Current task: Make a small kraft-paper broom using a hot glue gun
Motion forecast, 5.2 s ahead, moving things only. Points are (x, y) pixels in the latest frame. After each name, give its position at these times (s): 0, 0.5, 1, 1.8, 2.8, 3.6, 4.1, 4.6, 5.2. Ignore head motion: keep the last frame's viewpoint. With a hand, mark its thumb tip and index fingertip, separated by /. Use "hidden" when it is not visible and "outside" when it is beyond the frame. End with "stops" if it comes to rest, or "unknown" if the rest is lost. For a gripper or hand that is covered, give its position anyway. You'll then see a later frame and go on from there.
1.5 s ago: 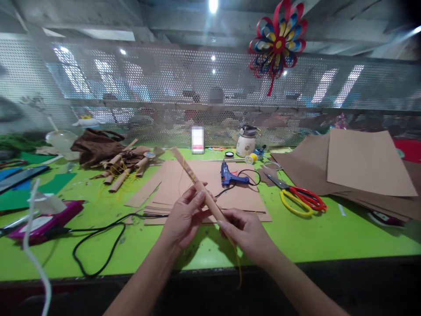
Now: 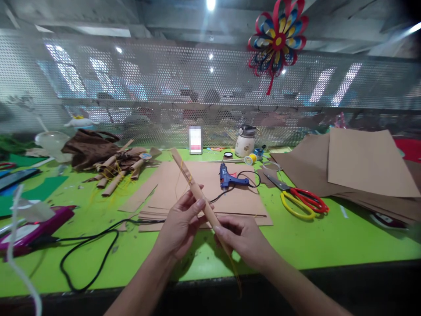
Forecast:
kraft-paper broom with yellow string: (201, 197) (202, 199) (214, 204) (212, 204) (205, 199) (206, 197) stops
blue hot glue gun: (228, 177) (228, 177) (228, 177) (228, 177) (240, 161) (243, 184) stops
left hand: (207, 201)/(203, 187) (206, 203)/(207, 191) (214, 216)/(222, 208) (214, 210)/(221, 204) (210, 202)/(213, 199) (212, 202)/(214, 196) stops
right hand: (215, 230)/(207, 226) (223, 180)/(219, 184) (217, 195)/(213, 202) (225, 179)/(218, 193) (239, 172)/(236, 171) (248, 195)/(246, 207) (248, 198)/(247, 207) (248, 198)/(250, 208) (249, 200)/(246, 206)

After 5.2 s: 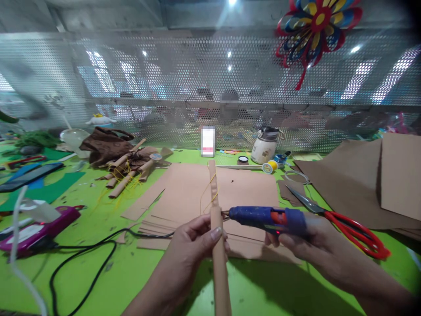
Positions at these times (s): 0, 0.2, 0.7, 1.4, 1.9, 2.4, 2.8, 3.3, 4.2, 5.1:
kraft-paper broom with yellow string: (216, 219) (217, 219) (215, 218) (213, 217) (214, 217) (210, 223) (212, 226) (215, 225) (225, 234) (228, 233)
blue hot glue gun: (271, 219) (272, 217) (274, 220) (272, 231) (278, 194) (238, 183) (244, 196) stops
left hand: (224, 232)/(229, 218) (225, 232)/(228, 218) (223, 231)/(227, 218) (220, 226)/(223, 216) (222, 226)/(223, 219) (218, 228)/(220, 225) (221, 231)/(222, 222) (226, 233)/(228, 217) (238, 245)/(238, 232) (240, 248)/(239, 236)
right hand: (275, 238)/(269, 243) (275, 234)/(270, 240) (278, 238)/(275, 244) (279, 252)/(269, 246) (270, 204)/(270, 205) (244, 188)/(244, 181) (237, 194)/(236, 197) (226, 214)/(209, 225) (223, 218)/(223, 226) (224, 223)/(234, 231)

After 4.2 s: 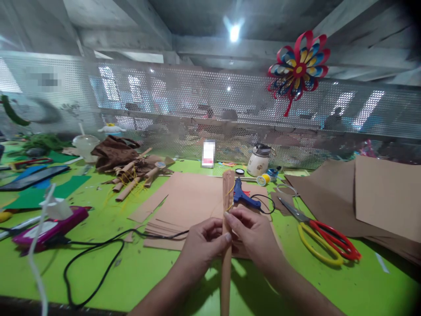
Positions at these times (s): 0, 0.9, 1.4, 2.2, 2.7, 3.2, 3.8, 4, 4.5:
left hand: (237, 236)/(237, 228) (238, 239)/(237, 232) (235, 242)/(236, 240) (236, 245)/(238, 245) (234, 243)/(237, 242) (236, 245)/(239, 238) (234, 245)/(237, 239) (241, 243)/(240, 238) (239, 231)/(233, 240)
right hand: (226, 215)/(225, 223) (226, 218)/(233, 226) (228, 218)/(233, 226) (229, 215)/(235, 225) (228, 218)/(234, 220) (231, 214)/(237, 204) (230, 217)/(236, 203) stops

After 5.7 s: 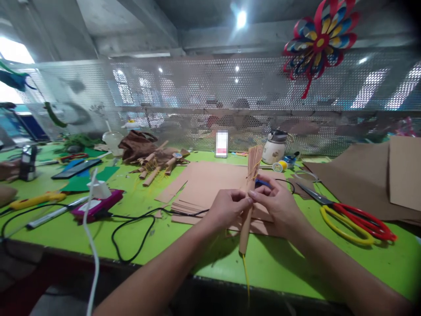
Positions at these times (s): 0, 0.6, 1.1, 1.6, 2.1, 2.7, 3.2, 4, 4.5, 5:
kraft-paper broom with yellow string: (249, 197) (251, 200) (253, 201) (242, 187) (230, 177) (222, 169) (214, 169) (225, 179) (230, 181) (234, 181)
blue hot glue gun: (262, 183) (262, 183) (262, 183) (262, 183) (262, 183) (254, 176) (286, 155) (278, 190) (277, 187) (277, 181)
left hand: (258, 199)/(253, 206) (262, 207)/(256, 206) (262, 210)/(259, 203) (246, 192)/(247, 187) (232, 183)/(235, 178) (226, 176)/(227, 172) (217, 173)/(218, 169) (227, 179)/(230, 178) (233, 181)/(236, 181) (239, 184)/(237, 186)
right hand: (250, 192)/(255, 177) (253, 192)/(257, 177) (253, 189)/(258, 175) (265, 177)/(267, 183) (286, 163)/(286, 178) (261, 187)/(259, 180) (279, 169)/(271, 171) (276, 204)/(278, 219) (275, 201)/(276, 215) (274, 193)/(276, 209)

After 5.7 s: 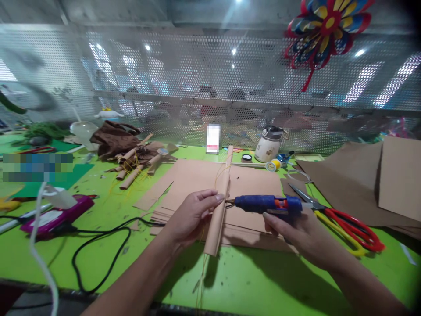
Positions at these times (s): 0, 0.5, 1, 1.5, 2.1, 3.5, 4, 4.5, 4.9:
blue hot glue gun: (270, 206) (270, 209) (269, 212) (269, 219) (271, 208) (269, 210) (267, 221) (266, 227) (265, 234)
right hand: (265, 217)/(268, 230) (266, 221)/(274, 235) (266, 224)/(266, 228) (266, 233)/(262, 236) (264, 218)/(267, 224) (264, 220)/(264, 226) (263, 235)/(260, 233) (264, 242)/(263, 244) (265, 249)/(264, 246)

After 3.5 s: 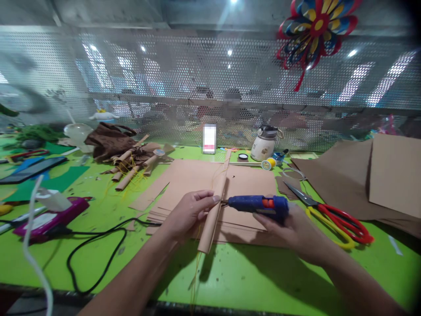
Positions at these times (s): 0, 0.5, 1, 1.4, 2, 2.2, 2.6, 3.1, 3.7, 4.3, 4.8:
blue hot glue gun: (260, 206) (258, 216) (257, 222) (256, 229) (257, 233) (257, 226) (257, 229) (257, 226) (257, 222) stops
left hand: (224, 200)/(221, 203) (224, 199)/(220, 203) (222, 198)/(220, 200) (223, 197)/(217, 200) (220, 194)/(216, 197) stops
right hand: (256, 216)/(257, 222) (255, 230)/(253, 229) (257, 237)/(256, 239) (257, 244)/(257, 241) (258, 250)/(261, 249) (256, 241)/(257, 243) (256, 245)/(256, 241) (255, 242)/(254, 243) (254, 238)/(256, 240) (257, 240)/(253, 238) (257, 238)/(250, 234)

